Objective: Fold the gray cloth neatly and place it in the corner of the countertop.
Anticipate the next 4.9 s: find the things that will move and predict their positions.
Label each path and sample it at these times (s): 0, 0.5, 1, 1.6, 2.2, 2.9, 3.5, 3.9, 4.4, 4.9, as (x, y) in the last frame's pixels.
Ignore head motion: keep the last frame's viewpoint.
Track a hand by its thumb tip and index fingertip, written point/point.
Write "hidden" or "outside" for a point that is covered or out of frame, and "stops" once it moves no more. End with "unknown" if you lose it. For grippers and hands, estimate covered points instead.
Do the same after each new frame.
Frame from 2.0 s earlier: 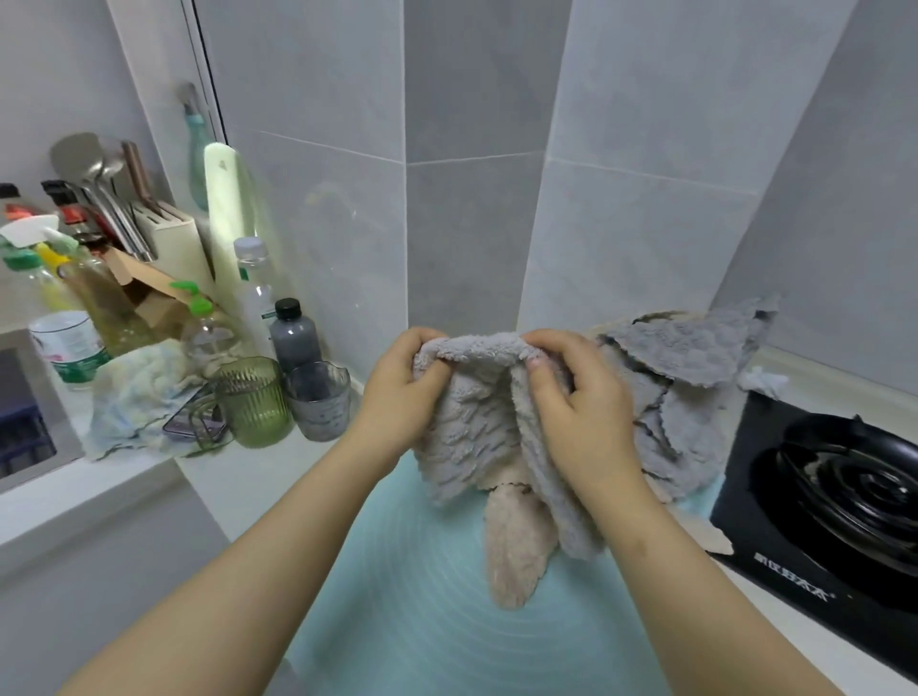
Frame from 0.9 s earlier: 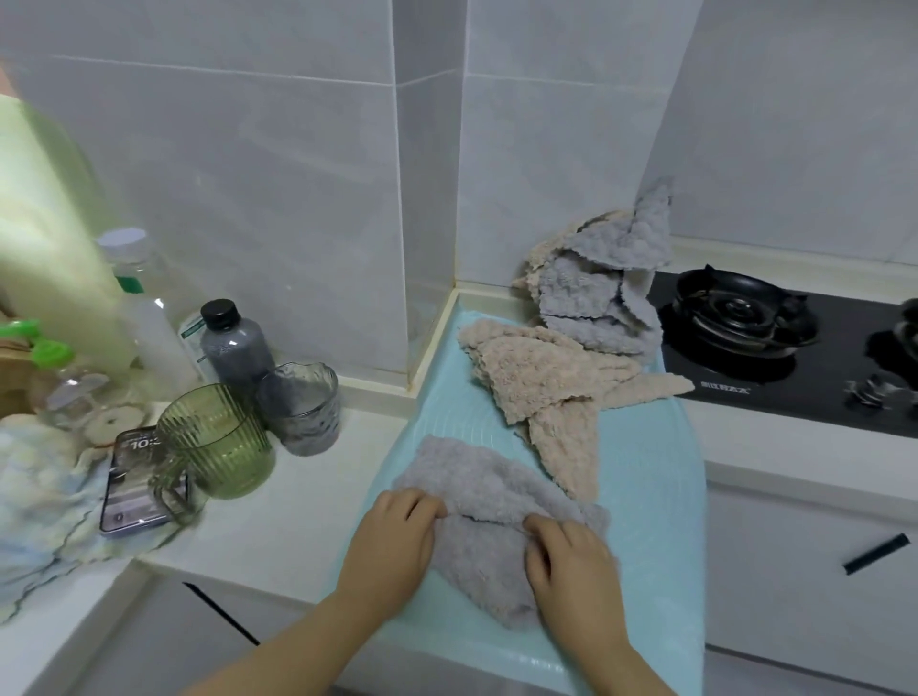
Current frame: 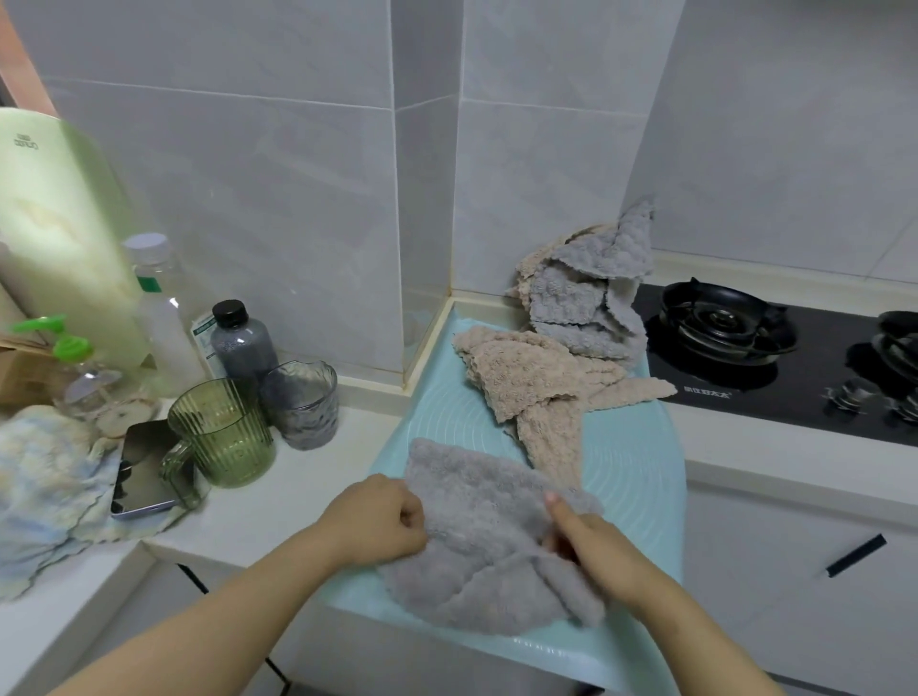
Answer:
gray textured cloth: (488, 538) (483, 570) (480, 572) (510, 502) (524, 483) stops
left hand: (424, 527)/(415, 540) (456, 485)/(456, 470) (439, 483)/(432, 456) (456, 362)/(457, 366) (473, 478)/(476, 467) (459, 601)/(453, 551) (450, 595)/(448, 560) (407, 580)/(423, 556) (394, 564)/(423, 541) (383, 549)/(425, 530)
right hand: (540, 491)/(542, 561) (540, 485)/(545, 522) (557, 521)/(562, 527) (616, 401)/(610, 409) (583, 488)/(586, 478) (560, 622)/(568, 563) (601, 578)/(589, 593) (611, 642)/(595, 607) (611, 597)/(589, 590) (614, 588)/(592, 578)

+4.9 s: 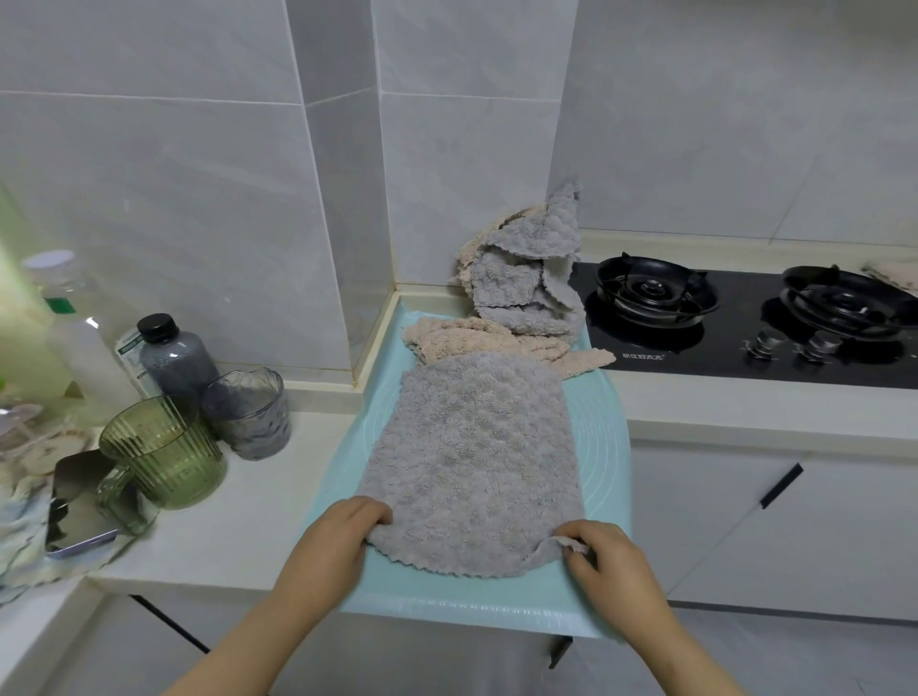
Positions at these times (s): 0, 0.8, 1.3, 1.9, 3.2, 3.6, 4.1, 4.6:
gray textured cloth: (473, 464) (466, 524) (476, 511) (475, 510) (464, 524) (461, 520) (462, 518) (483, 515)
left hand: (348, 545)/(387, 519) (353, 512)/(369, 504) (373, 453)/(378, 439) (387, 449)/(371, 438) (378, 488)/(379, 454) (358, 478)/(365, 461) (371, 475)/(340, 445) (408, 494)/(404, 472)
right hand: (570, 544)/(550, 538) (567, 528)/(556, 544) (594, 468)/(581, 471) (563, 475)/(568, 466) (563, 480)/(574, 481) (572, 473)/(575, 473) (544, 503)/(576, 496) (561, 501)/(579, 488)

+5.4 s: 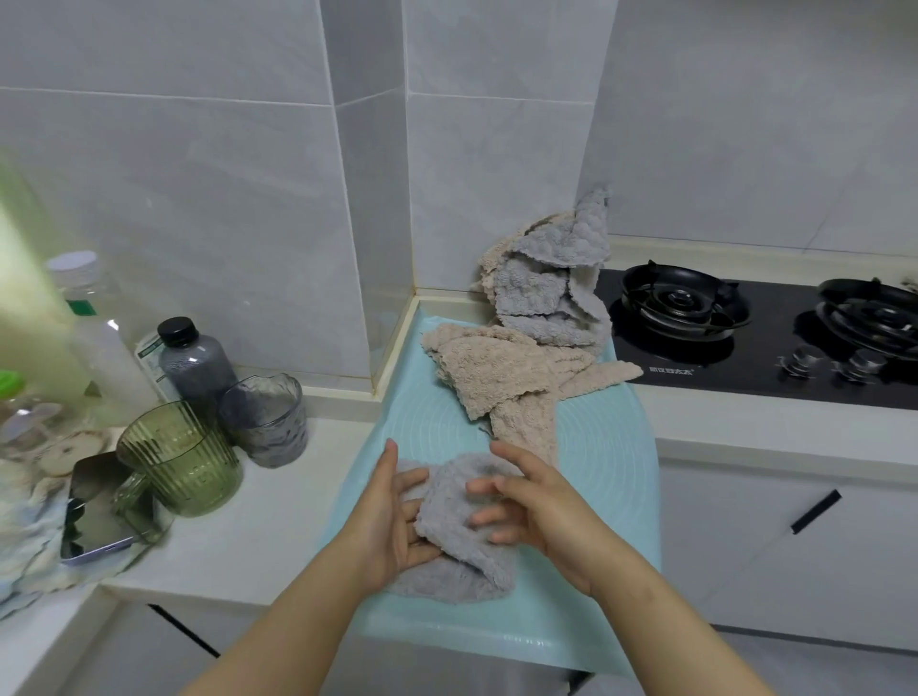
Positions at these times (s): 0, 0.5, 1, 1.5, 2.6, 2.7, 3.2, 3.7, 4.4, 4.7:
gray textured cloth: (453, 528) (411, 518) (411, 517) (418, 519) outside outside outside outside outside outside
left hand: (407, 440)/(444, 471) (363, 526)/(387, 492) (412, 521)/(408, 471) (416, 523)/(354, 478) outside outside outside outside outside outside
right hand: (488, 477)/(484, 443) (497, 503)/(485, 483) (414, 528)/(433, 482) (448, 517)/(458, 480) outside outside outside outside outside outside

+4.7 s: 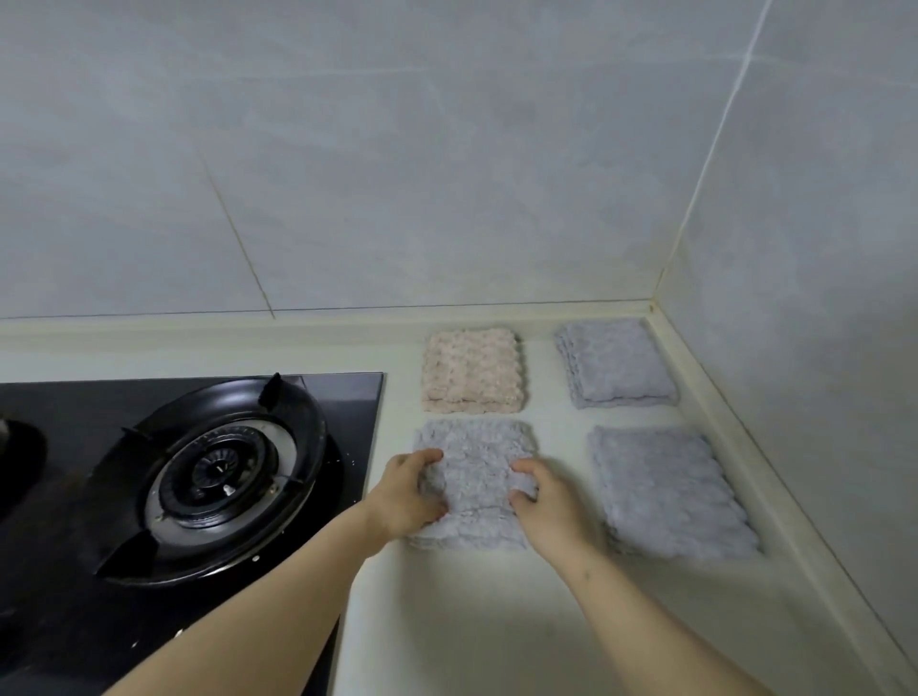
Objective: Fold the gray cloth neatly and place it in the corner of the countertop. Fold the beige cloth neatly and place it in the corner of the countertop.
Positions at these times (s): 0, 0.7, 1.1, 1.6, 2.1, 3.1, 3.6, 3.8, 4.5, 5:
gray textured cloth: (475, 481) (471, 489) (376, 591) hidden hidden hidden hidden hidden hidden hidden
left hand: (440, 505)/(440, 453) (456, 514)/(427, 457) (68, 619)/(86, 573) unknown
right hand: (513, 490)/(506, 464) (502, 500)/(518, 461) (139, 585)/(113, 576) unknown

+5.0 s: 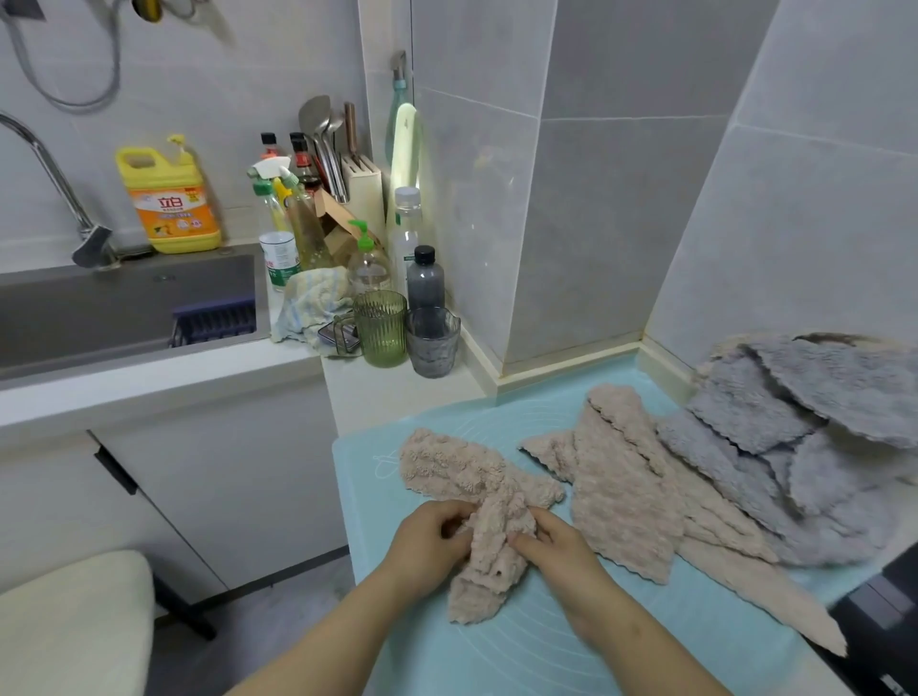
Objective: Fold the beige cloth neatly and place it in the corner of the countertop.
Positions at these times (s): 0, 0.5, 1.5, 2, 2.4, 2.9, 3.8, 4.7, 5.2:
beige textured cloth: (485, 514) (485, 511) (469, 561) (482, 572) (475, 563) (465, 516) (443, 515) (447, 556) (441, 526)
left hand: (480, 525)/(490, 516) (458, 520)/(450, 528) (419, 467)/(425, 486) (454, 504)/(446, 497) (463, 501)/(469, 501) (380, 438)/(393, 421) (434, 648)/(422, 599) (386, 624)/(385, 587) (346, 475)/(348, 484)
right hand: (506, 535)/(495, 505) (489, 547)/(496, 515) (494, 537)/(499, 550) (497, 524)/(500, 483) (489, 518)/(482, 482) (547, 477)/(547, 434) (488, 605)/(478, 545) (494, 627)/(510, 626) (519, 485)/(514, 472)

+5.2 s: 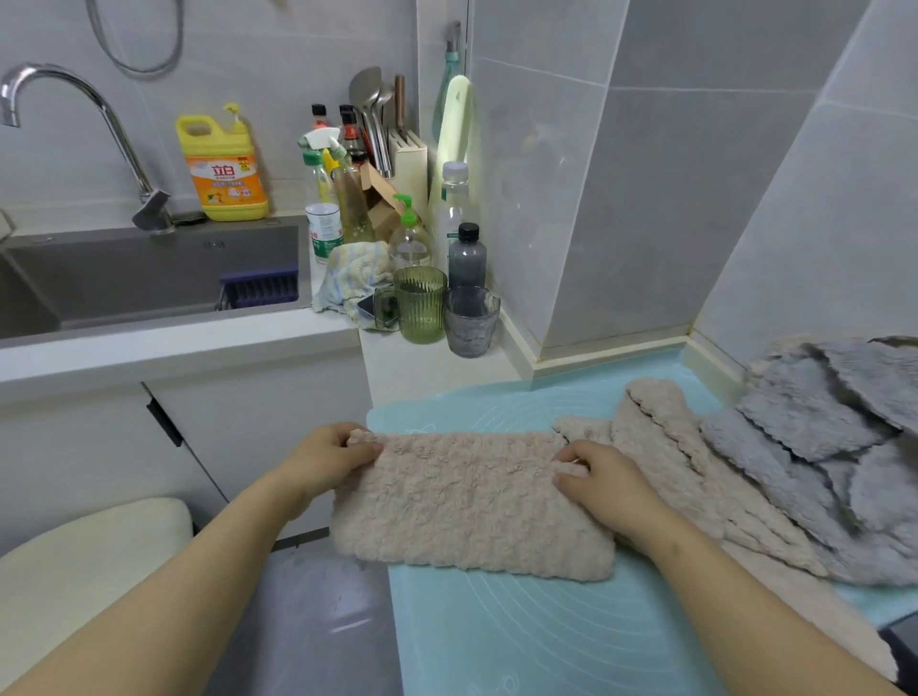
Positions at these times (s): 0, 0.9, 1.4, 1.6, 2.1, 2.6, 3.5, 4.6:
beige textured cloth: (470, 502) (455, 490) (471, 480) (467, 474) (480, 507) (486, 513) (494, 517) (475, 470)
left hand: (381, 444)/(382, 453) (373, 440)/(365, 441) (406, 426)/(403, 407) (406, 412)/(409, 393) (426, 404)/(447, 398) (461, 421)/(486, 406) (494, 452)/(532, 441) (521, 496)/(556, 459)
right hand: (552, 470)/(547, 457) (539, 455)/(556, 460) (550, 462)/(580, 445) (552, 469)/(562, 468) (579, 573)/(577, 591) (539, 626)/(530, 590) (559, 591)/(641, 618) (527, 535)/(518, 519)

